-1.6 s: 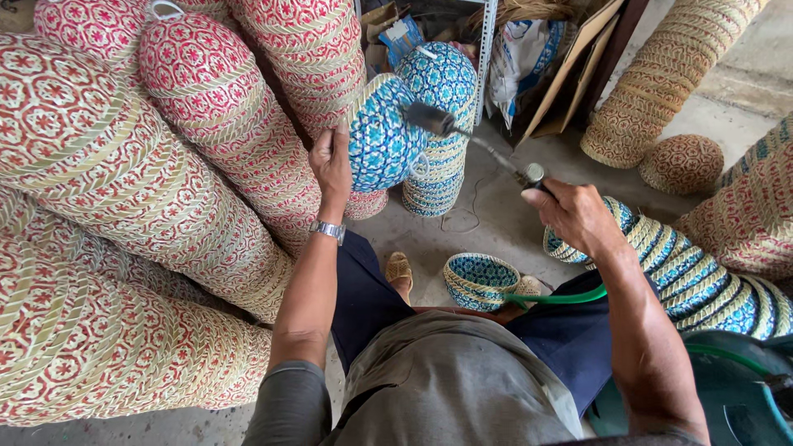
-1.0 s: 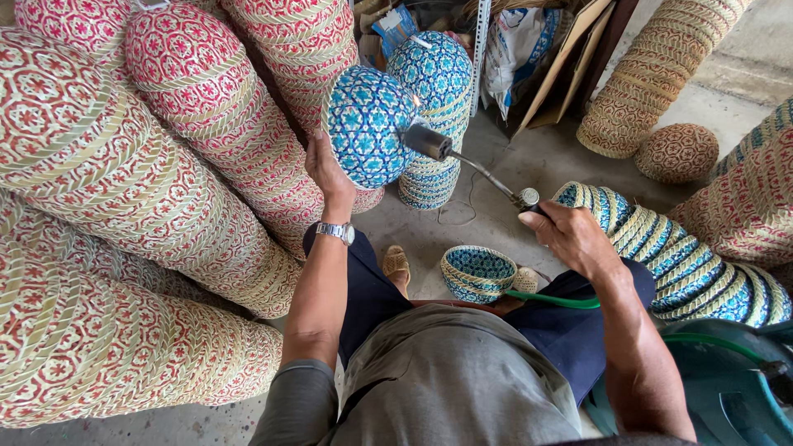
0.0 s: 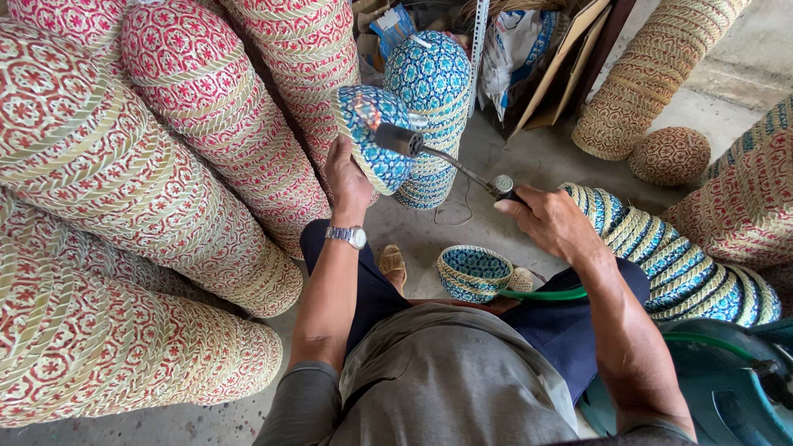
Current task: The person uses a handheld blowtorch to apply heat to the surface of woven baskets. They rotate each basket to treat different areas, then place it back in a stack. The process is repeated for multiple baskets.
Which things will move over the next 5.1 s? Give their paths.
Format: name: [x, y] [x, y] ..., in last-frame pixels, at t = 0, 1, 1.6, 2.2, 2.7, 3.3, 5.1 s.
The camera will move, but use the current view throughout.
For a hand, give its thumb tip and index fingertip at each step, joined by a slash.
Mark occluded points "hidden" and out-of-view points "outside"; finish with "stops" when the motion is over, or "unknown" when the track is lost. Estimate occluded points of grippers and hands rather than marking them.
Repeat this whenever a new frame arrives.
gas blowtorch with green hose: [461, 168] [513, 161] [517, 155] [510, 155] [510, 173] [569, 179] [565, 189]
blue patterned woven dome basket: [374, 136] [362, 120] [369, 128] [360, 129] [356, 162] [476, 215] hidden
left hand: [339, 138]/[350, 127] [293, 132]/[311, 117] [313, 125]/[321, 120] [314, 141]/[327, 127] [325, 160]/[331, 149] [480, 267]/[483, 261] unknown
right hand: [500, 204]/[521, 205] [551, 199]/[560, 226] [553, 193]/[566, 214] [540, 190]/[553, 215] [533, 219]/[545, 228] [524, 234]/[531, 248] [540, 241]/[534, 251]

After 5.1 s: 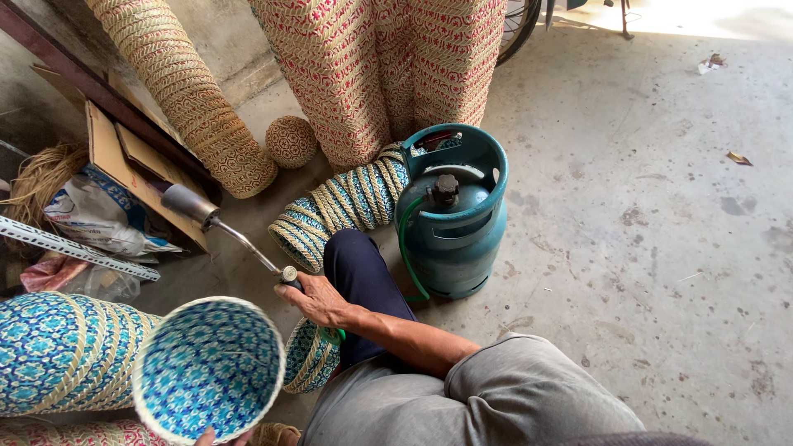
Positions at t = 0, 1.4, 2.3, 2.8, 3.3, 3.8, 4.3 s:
gas blowtorch with green hose: [245, 243] [162, 310] [144, 258] [157, 273] [179, 371] [177, 396] [189, 342]
blue patterned woven dome basket: hidden [112, 355] [123, 349] [221, 354] [115, 367] [73, 398] [33, 443]
right hand: [280, 289]/[293, 292] [216, 326]/[234, 313] [195, 314]/[226, 294] [223, 298]/[233, 277] [231, 361]/[243, 345] [239, 370]/[252, 353] [253, 337]/[265, 328]

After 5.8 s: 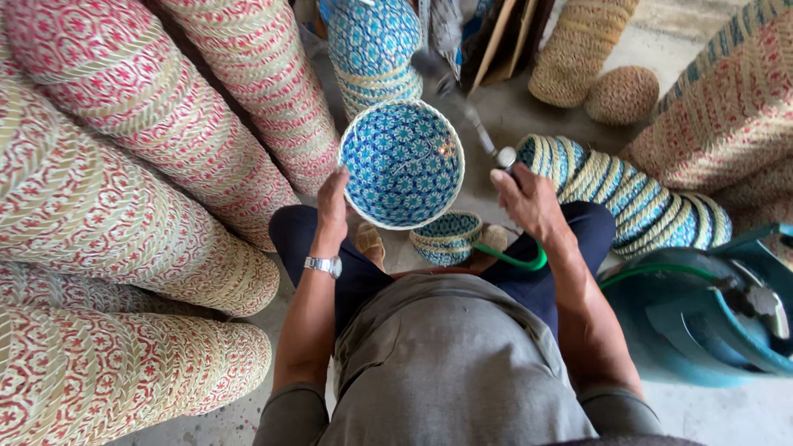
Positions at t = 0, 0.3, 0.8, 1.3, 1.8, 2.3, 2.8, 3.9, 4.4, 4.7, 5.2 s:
gas blowtorch with green hose: [476, 121] [484, 108] [481, 99] [478, 140] [467, 175] [470, 128] [425, 133] [548, 75] [536, 71] [533, 68] [543, 60]
blue patterned woven dome basket: [400, 164] [418, 204] [419, 175] [352, 143] [326, 130] [322, 110] [381, 135] [368, 22] [378, 9] [387, 13] [369, 17]
left hand: [344, 171]/[352, 167] [366, 168]/[372, 179] [430, 248]/[416, 236] [292, 165]/[306, 155] [276, 157]/[287, 139] [351, 170]/[346, 166] [368, 195]/[375, 182] [323, 32]/[316, 40] [390, 8]/outside [401, 14]/outside [369, 13]/outside
right hand: [494, 175]/[502, 195] [477, 172]/[502, 175] [480, 155]/[487, 168] [525, 178]/[531, 203] [508, 198]/[520, 222] [515, 173]/[526, 190] [467, 173]/[474, 170] [557, 130]/[548, 157] [547, 123]/[539, 152] [543, 119]/[535, 146] [548, 110]/[539, 133]

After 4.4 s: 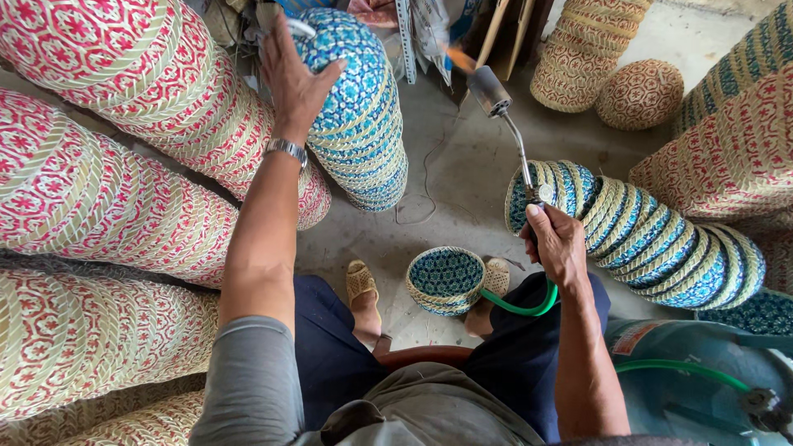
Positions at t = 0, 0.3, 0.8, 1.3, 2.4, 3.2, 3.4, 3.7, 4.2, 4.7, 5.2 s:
gas blowtorch with green hose: [518, 140] [515, 135] [527, 120] [526, 115] [513, 140] [463, 203] [464, 211] [465, 211] [469, 209] [503, 205] [502, 192]
blue patterned woven dome basket: [331, 68] [344, 67] [325, 74] [325, 63] [318, 81] stops
blue patterned woven dome basket: [446, 275] [446, 275] [446, 275] [446, 275] [423, 288] [412, 261] [413, 273] [416, 274] [419, 277] [403, 252] [368, 252]
blue patterned woven dome basket: [445, 302] [445, 302] [445, 302] [445, 302] [444, 295] [441, 255] [439, 257] [441, 253] [447, 253] [435, 264] [425, 275]
left hand: [345, 63]/[278, 8] [361, 63]/outside [323, 68]/[274, 15] [322, 70]/[278, 37] [429, 274]/[423, 280] [417, 269]/[425, 269] [426, 265]/[430, 278] [433, 270]/[439, 279] [441, 274]/[443, 291] [406, 266]/[406, 275] [329, 258]/[329, 264]
right hand: [533, 205]/[526, 232] [529, 197]/[522, 223] [535, 181]/[526, 204] [529, 176]/[522, 198] [512, 194]/[518, 209] [431, 275]/[472, 261] [436, 277]/[479, 254] [442, 273]/[482, 259] [450, 275]/[489, 262] [485, 259]/[504, 262] [496, 256]/[504, 259]

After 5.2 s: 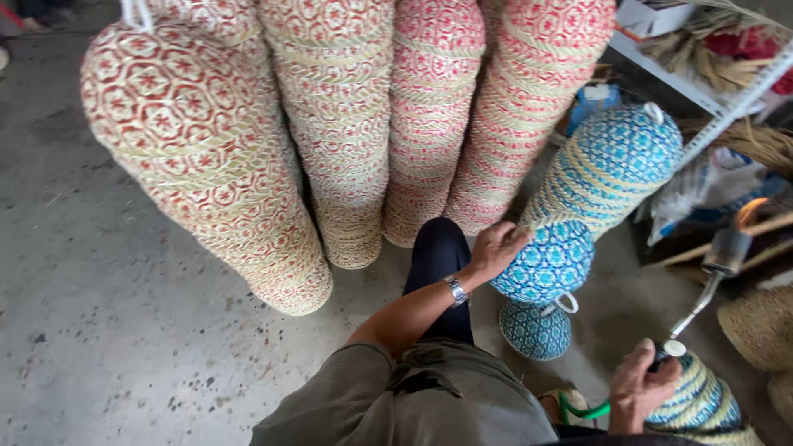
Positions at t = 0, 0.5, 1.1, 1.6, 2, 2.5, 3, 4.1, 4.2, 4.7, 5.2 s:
gas blowtorch with green hose: [699, 305] [694, 273] [627, 275] [635, 274] [631, 276] [646, 272] [632, 264] [583, 282] [593, 286] [604, 281] [635, 279]
blue patterned woven dome basket: [543, 260] [527, 187] [521, 149] [531, 171] [532, 178] [543, 183] [546, 193] [528, 174] [526, 171] [535, 177] [539, 174]
left hand: [531, 236]/[520, 241] [477, 167]/[477, 178] [437, 127]/[459, 123] [459, 122]/[460, 135] [473, 126]/[463, 144] [480, 140]/[469, 160] [478, 162]/[480, 174] [467, 180]/[485, 175] [463, 178]/[483, 173] [459, 171]/[477, 164] [463, 157]/[472, 155]
right hand: [648, 345]/[645, 356] [672, 339]/[656, 361] [646, 345]/[641, 373] [657, 341]/[654, 368] [653, 341]/[657, 367] [660, 336]/[670, 356] [657, 334]/[667, 354] [611, 347]/[627, 352] [616, 347]/[631, 355] [629, 353]/[636, 372] [648, 352]/[647, 370]

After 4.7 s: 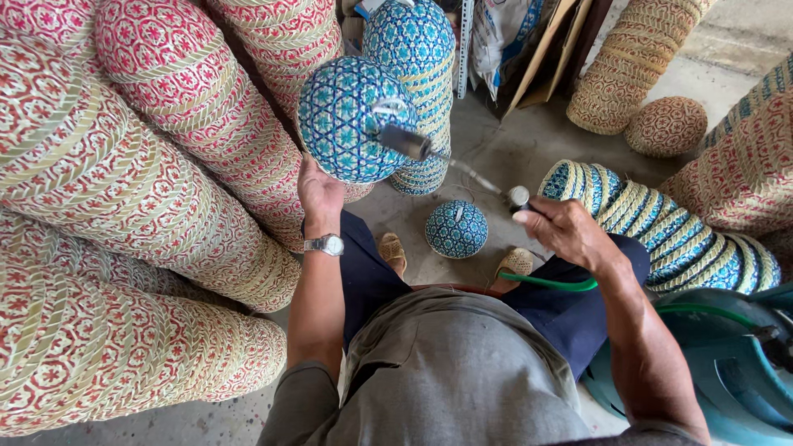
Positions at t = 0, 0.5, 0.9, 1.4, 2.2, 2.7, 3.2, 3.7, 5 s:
gas blowtorch with green hose: [471, 172] [492, 154] [500, 176] [480, 188] [499, 133] [492, 119] [518, 100] [531, 99] [462, 184]
blue patterned woven dome basket: [356, 120] [355, 116] [358, 114] [370, 116] [361, 108] [383, 119] [427, 137] [476, 197] [367, 123]
left hand: [303, 153]/[314, 136] [296, 138]/[304, 131] [299, 142]/[312, 131] [328, 131]/[338, 117] [380, 178]/[385, 167] [394, 191]/[402, 177] [440, 210]/[449, 195] [446, 175]/[427, 140] [370, 185]/[353, 168]
right hand: [520, 218]/[534, 227] [533, 206]/[542, 219] [535, 212]/[544, 232] [525, 219]/[537, 225] [532, 183]/[545, 186] [513, 166]/[531, 167] [495, 171]/[525, 188] [527, 175]/[548, 175] [492, 226]/[504, 222]

